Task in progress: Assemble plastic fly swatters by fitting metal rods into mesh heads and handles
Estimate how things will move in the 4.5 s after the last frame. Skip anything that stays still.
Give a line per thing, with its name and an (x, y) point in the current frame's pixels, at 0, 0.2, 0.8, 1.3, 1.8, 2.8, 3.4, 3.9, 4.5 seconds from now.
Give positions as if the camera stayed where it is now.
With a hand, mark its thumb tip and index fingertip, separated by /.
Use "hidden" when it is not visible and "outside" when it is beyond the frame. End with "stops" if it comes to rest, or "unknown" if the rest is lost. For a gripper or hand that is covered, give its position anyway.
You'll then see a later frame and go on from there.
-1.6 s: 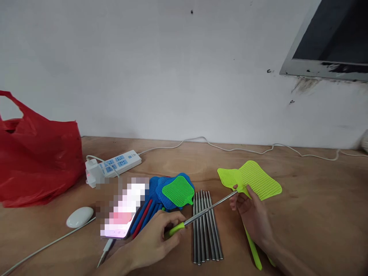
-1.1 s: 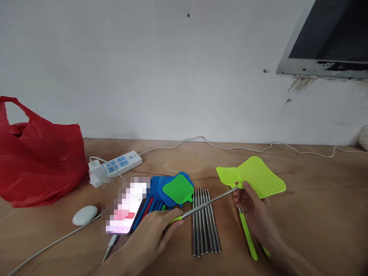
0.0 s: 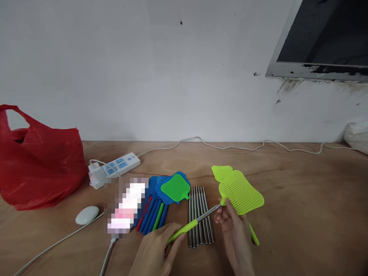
yellow-green fly swatter: (214, 209) (205, 203) (222, 197) (222, 192) (226, 192) (217, 187) stops
green plastic handle: (158, 217) (158, 217) (158, 217) (158, 217) (158, 217) (158, 217) (161, 215) (174, 218) (169, 216)
left hand: (183, 233)/(186, 238) (187, 234)/(190, 243) (173, 231)/(179, 229) (172, 230)/(177, 226) (172, 228)/(176, 226) (170, 230)/(175, 226) (158, 223)/(162, 217) (173, 224)/(178, 220) (168, 226)/(175, 212)
right hand: (223, 200)/(219, 204) (209, 201)/(205, 198) (221, 194)/(222, 200) (224, 193)/(224, 194) (229, 194)/(228, 186) (210, 200)/(209, 204) (209, 205)/(212, 211) stops

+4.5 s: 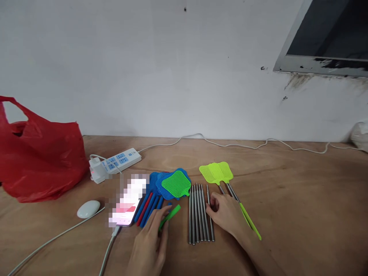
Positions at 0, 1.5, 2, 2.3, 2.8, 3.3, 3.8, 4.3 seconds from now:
green plastic handle: (169, 217) (177, 226) (178, 227) (178, 228) (177, 228) (177, 228) (176, 226) (177, 223)
telescopic metal rod: (210, 213) (207, 200) (200, 204) (197, 208) (196, 210) (203, 201) (193, 206) (190, 206)
left hand: (168, 223)/(175, 209) (183, 223)/(185, 224) (184, 222)/(186, 225) (185, 226)/(188, 222) (187, 221)/(189, 227) (187, 222)/(189, 228) (183, 222)/(186, 223) (181, 223)/(184, 223)
right hand: (211, 204)/(214, 209) (210, 194)/(206, 201) (212, 189)/(208, 194) (208, 194)/(205, 199) (203, 199)/(201, 202) (222, 178)/(221, 175) (206, 196)/(206, 193) (203, 205)/(199, 194)

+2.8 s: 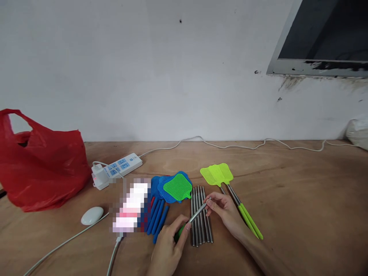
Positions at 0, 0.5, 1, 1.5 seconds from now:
telescopic metal rod: (198, 212) (205, 203) (195, 208) (193, 208)
right hand: (205, 201)/(203, 204) (222, 179)/(222, 177) (208, 198)/(207, 194) (205, 207)/(201, 197)

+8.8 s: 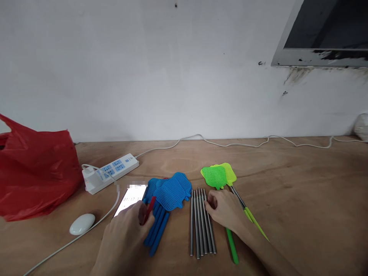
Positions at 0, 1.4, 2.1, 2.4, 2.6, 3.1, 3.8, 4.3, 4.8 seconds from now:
blue plastic handle: (159, 234) (181, 231) (178, 233) (176, 239) (175, 238) (173, 244) (175, 246) (174, 243) (175, 238)
telescopic metal rod: (210, 222) (214, 211) (206, 199) (198, 210) (195, 210) (195, 214) (198, 212) (196, 210) (197, 202)
red plastic handle: (148, 211) (146, 220) stops
left hand: (149, 211)/(145, 221) (180, 231)/(180, 238) (179, 232)/(180, 229) (182, 235)/(184, 231) (182, 233)/(183, 228) (183, 234)/(185, 234) (185, 237)/(186, 235) (184, 234)/(185, 236) (180, 234)/(181, 235)
right hand: (208, 201)/(211, 206) (212, 197)/(219, 204) (211, 187)/(210, 193) (198, 207)/(197, 209) (203, 192)/(201, 198) (199, 206)/(200, 207) (205, 195)/(207, 197) (209, 185)/(206, 189) (213, 180)/(210, 184)

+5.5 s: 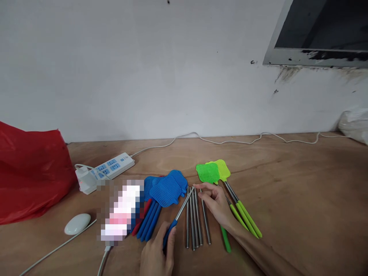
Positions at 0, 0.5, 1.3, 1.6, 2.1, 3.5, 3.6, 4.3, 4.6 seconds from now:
blue plastic handle: (169, 234) (171, 234) (230, 227) (227, 223) (234, 234) (226, 252) (225, 254) (219, 256) (230, 245)
telescopic metal rod: (185, 203) (187, 203) (207, 192) (207, 194) (199, 207) (201, 211) (200, 211) (212, 197) (220, 194)
blue mesh swatter head: (166, 191) (166, 191) (167, 191) (167, 189) (171, 188) (170, 192) (170, 192) (197, 167) (205, 166)
left hand: (172, 231)/(174, 228) (177, 228)/(179, 232) (168, 204)/(164, 184) (171, 199)/(163, 180) (174, 198)/(164, 179) (165, 190)/(162, 180) (164, 190)/(163, 179) (168, 193)/(172, 195) (170, 196)/(174, 199)
right hand: (198, 192)/(193, 188) (193, 191)/(190, 190) (201, 180)/(202, 194) (200, 182)/(200, 201) (190, 198)/(188, 220) (187, 207)/(189, 221) (187, 207)/(188, 220) (204, 182)/(206, 190) (212, 180)/(215, 186)

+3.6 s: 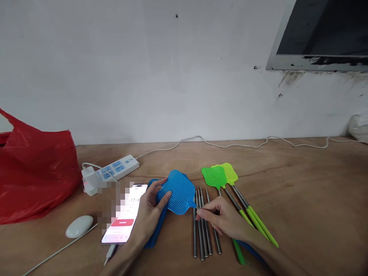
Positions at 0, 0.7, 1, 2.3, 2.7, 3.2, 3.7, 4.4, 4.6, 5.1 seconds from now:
blue plastic handle: (250, 249) (240, 256) (248, 248) (242, 242) stops
telescopic metal rod: (209, 214) (221, 200) (229, 198) hidden hidden (225, 206) stops
blue mesh swatter head: (177, 192) (204, 168) (213, 167) (205, 175) stops
blue plastic handle: (156, 231) hidden hidden (156, 237) (157, 236) (167, 242) (176, 229) (181, 214) stops
telescopic metal rod: (214, 225) (214, 225) (214, 225) (215, 224) (219, 226) (215, 207) (207, 195) stops
left hand: (171, 190)/(169, 180) (175, 194)/(178, 196) (177, 198)/(181, 201) (170, 207)/(160, 218) (170, 213)/(159, 219) (174, 222)/(167, 229) (186, 216)/(182, 222) (186, 212)/(183, 213) stops
right hand: (195, 209)/(196, 225) (211, 184)/(214, 193) (220, 183)/(223, 190) (210, 202)/(216, 207) (213, 203)/(217, 209) (217, 185)/(221, 192) (215, 182)/(216, 186) (218, 180)/(220, 184) (219, 180)/(220, 184) (213, 183)/(214, 188)

